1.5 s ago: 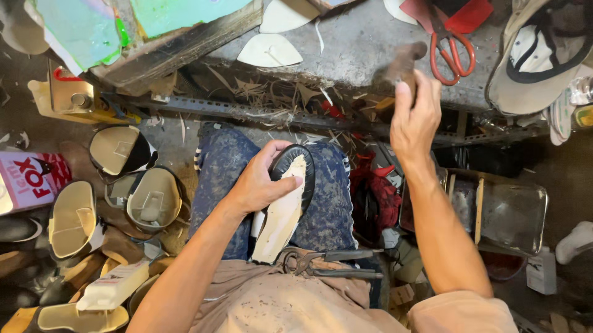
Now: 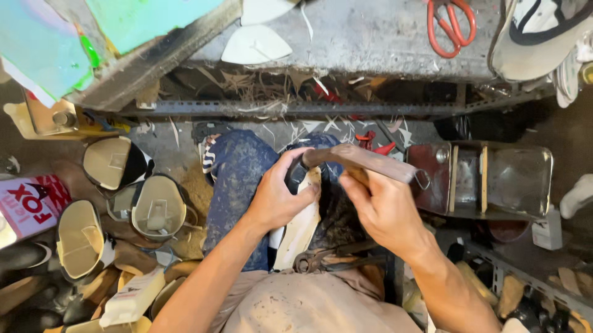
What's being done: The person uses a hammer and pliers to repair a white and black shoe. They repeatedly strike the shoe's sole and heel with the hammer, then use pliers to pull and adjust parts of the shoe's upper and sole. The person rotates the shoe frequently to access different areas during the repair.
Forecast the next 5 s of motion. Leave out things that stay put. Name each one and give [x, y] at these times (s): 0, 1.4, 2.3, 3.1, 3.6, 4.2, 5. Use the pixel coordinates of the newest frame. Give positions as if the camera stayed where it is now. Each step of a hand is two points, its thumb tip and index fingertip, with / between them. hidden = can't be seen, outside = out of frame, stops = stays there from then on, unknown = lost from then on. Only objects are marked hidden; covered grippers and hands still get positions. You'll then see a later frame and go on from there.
black and white strap shoe: [298, 215] [297, 219] [295, 217] [312, 217] [305, 220] [321, 227] [307, 245]
wooden-handled cobbler's hammer: [357, 165] [433, 217] [424, 215] [452, 207] [415, 222] [441, 197] [430, 278]
left hand: [318, 187]/[313, 144] [363, 224]/[352, 205] [357, 222]/[345, 208] [367, 230]/[358, 209] [362, 229]/[357, 216] [367, 244]/[365, 221] [347, 273]/[352, 250]
right hand: [337, 166]/[341, 166] [425, 230]/[415, 214] [405, 227]/[391, 201] [429, 218]/[429, 191] [399, 233]/[392, 207] [424, 208]/[426, 201] [400, 288]/[390, 271]

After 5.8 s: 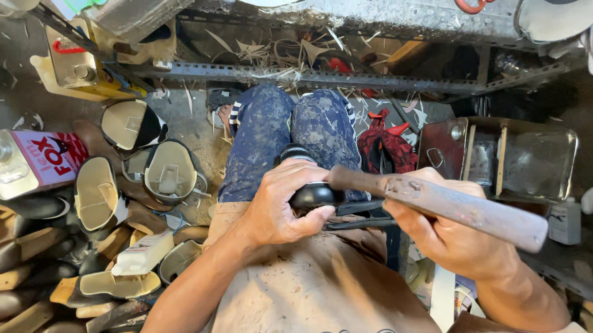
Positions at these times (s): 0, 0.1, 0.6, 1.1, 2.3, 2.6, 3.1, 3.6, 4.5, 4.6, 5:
black and white strap shoe: [304, 180] [300, 179] [297, 179] [274, 176] [257, 185] [254, 185] [261, 182] [290, 162] [292, 159] stops
wooden-handled cobbler's hammer: [422, 196] [437, 192] [434, 189] [385, 201] [337, 195] [339, 195] [420, 168] [442, 164] [419, 148] [432, 147] [416, 171]
left hand: [328, 208]/[330, 181] [324, 207]/[332, 179] [315, 203]/[322, 177] [274, 197]/[288, 175] [230, 199]/[251, 177] [228, 205]/[247, 180] [365, 272]/[323, 182] [291, 187]/[282, 162] [297, 183]/[286, 156] stops
right hand: [395, 207]/[387, 190] [409, 210]/[402, 187] [405, 205]/[411, 209] [357, 213]/[355, 197] [325, 204]/[322, 184] [323, 201]/[326, 225] [415, 165]/[412, 187] [417, 168]/[413, 170] [393, 159]/[397, 150] [404, 155]/[407, 157] [390, 179]/[402, 164]

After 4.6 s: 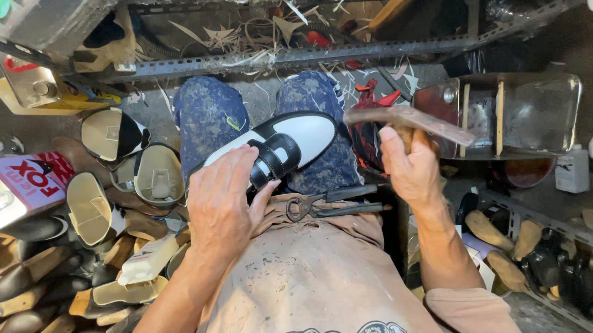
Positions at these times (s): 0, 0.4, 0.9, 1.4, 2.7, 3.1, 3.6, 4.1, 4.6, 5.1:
black and white strap shoe: [265, 154] [267, 155] [269, 153] [238, 134] [247, 138] [246, 139] [244, 137] [224, 155] [270, 153] [275, 154]
wooden-handled cobbler's hammer: [406, 125] [392, 154] outside outside stops
left hand: [274, 179]/[256, 152] [278, 179]/[259, 152] [277, 183]/[267, 159] [198, 125]/[232, 96] [202, 134]/[248, 116] [203, 132]/[248, 118] [199, 131]/[247, 114] [232, 153]/[199, 123] [284, 185]/[248, 143] [282, 187]/[249, 149]
right hand: [387, 131]/[390, 133] [374, 160]/[386, 141] outside outside [309, 86]/[305, 85] [311, 85]/[310, 85] [314, 85]/[312, 86] [380, 162]/[368, 159] [318, 163]/[324, 165] [288, 182]/[292, 180]

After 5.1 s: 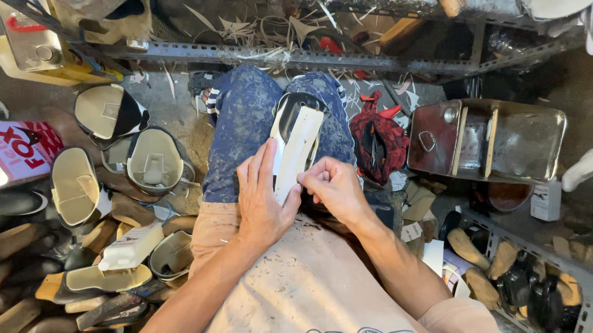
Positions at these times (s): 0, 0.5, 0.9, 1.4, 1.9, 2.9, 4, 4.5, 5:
black and white strap shoe: [296, 151] [300, 159] [301, 162] [306, 160] [312, 155] [322, 170] [311, 187] [314, 187] [309, 192]
metal lasting pliers: [320, 216] [320, 216] [320, 216] [320, 216] [320, 216] [371, 234] [390, 237] [411, 262] [393, 272]
left hand: [297, 184]/[273, 142] [310, 176]/[276, 138] [279, 150]/[278, 145] [300, 138]/[293, 131] [324, 123]/[310, 80] [298, 202]/[311, 148] [310, 226]/[341, 177] [303, 229]/[337, 176] [297, 226]/[339, 197]
right hand: [303, 180]/[306, 179] [348, 138]/[350, 126] [336, 135]/[341, 119] [331, 111]/[328, 102] [355, 101]/[342, 97] [381, 220]/[369, 212] [351, 219]/[369, 205] [357, 212]/[375, 205] [417, 292]/[392, 298]

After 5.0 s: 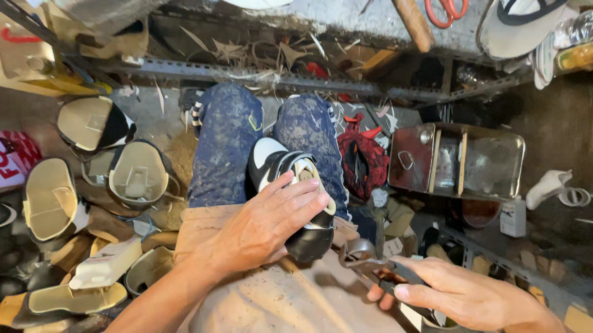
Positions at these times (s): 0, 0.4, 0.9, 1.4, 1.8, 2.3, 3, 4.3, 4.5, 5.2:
black and white strap shoe: [294, 197] [292, 196] [284, 184] [281, 182] [280, 136] [313, 140] [293, 101] [274, 162] [272, 162] [284, 176]
metal lasting pliers: [372, 268] [379, 260] [394, 167] outside [393, 133] [350, 204] [320, 146] [366, 187] [364, 187] [329, 132]
left hand: [282, 230]/[322, 201] [309, 232]/[338, 218] [271, 218]/[285, 157] [272, 211]/[265, 139] [292, 173]/[244, 80] [317, 165]/[281, 84] [309, 128]/[273, 43] [289, 196]/[291, 177] [273, 179]/[296, 159] [280, 163]/[260, 139]
right hand: [394, 288]/[372, 296] [393, 279]/[363, 266] [401, 182]/[387, 189] outside/[388, 7] [383, 144]/[367, 144] [348, 227]/[327, 210] [314, 151]/[304, 152] [361, 187]/[353, 179] [360, 188]/[352, 181] [297, 155]/[320, 130]

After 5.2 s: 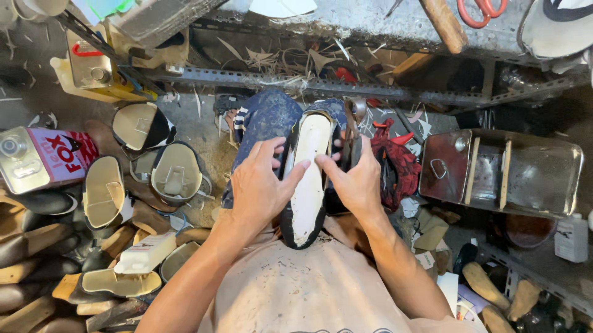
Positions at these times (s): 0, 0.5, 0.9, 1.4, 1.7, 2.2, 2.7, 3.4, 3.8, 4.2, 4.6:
black and white strap shoe: [306, 179] [308, 178] [298, 170] [307, 199] [301, 212] [296, 193] [304, 132] [306, 182] [310, 141] [316, 149] [314, 141]
metal lasting pliers: [351, 137] [371, 130] [369, 155] [362, 154] [362, 152] [362, 152] [341, 195] [348, 249] [345, 205] [351, 208] [346, 194]
left hand: [302, 166]/[284, 143] [319, 147]/[296, 124] [301, 132]/[283, 86] [310, 231]/[285, 179] [304, 255]/[266, 211] [308, 225]/[287, 168] [314, 160]/[287, 81] [309, 206]/[293, 141] [315, 169]/[280, 93] [313, 179]/[290, 102] [320, 169]/[290, 92]
right hand: [320, 159]/[344, 135] [343, 150]/[355, 130] [358, 163]/[354, 147] [348, 164]/[348, 150] [349, 164]/[348, 151] [347, 166]/[347, 151] [337, 214]/[328, 193] [351, 268]/[347, 245] [342, 228]/[328, 201] [347, 229]/[333, 208] [342, 215]/[329, 204]

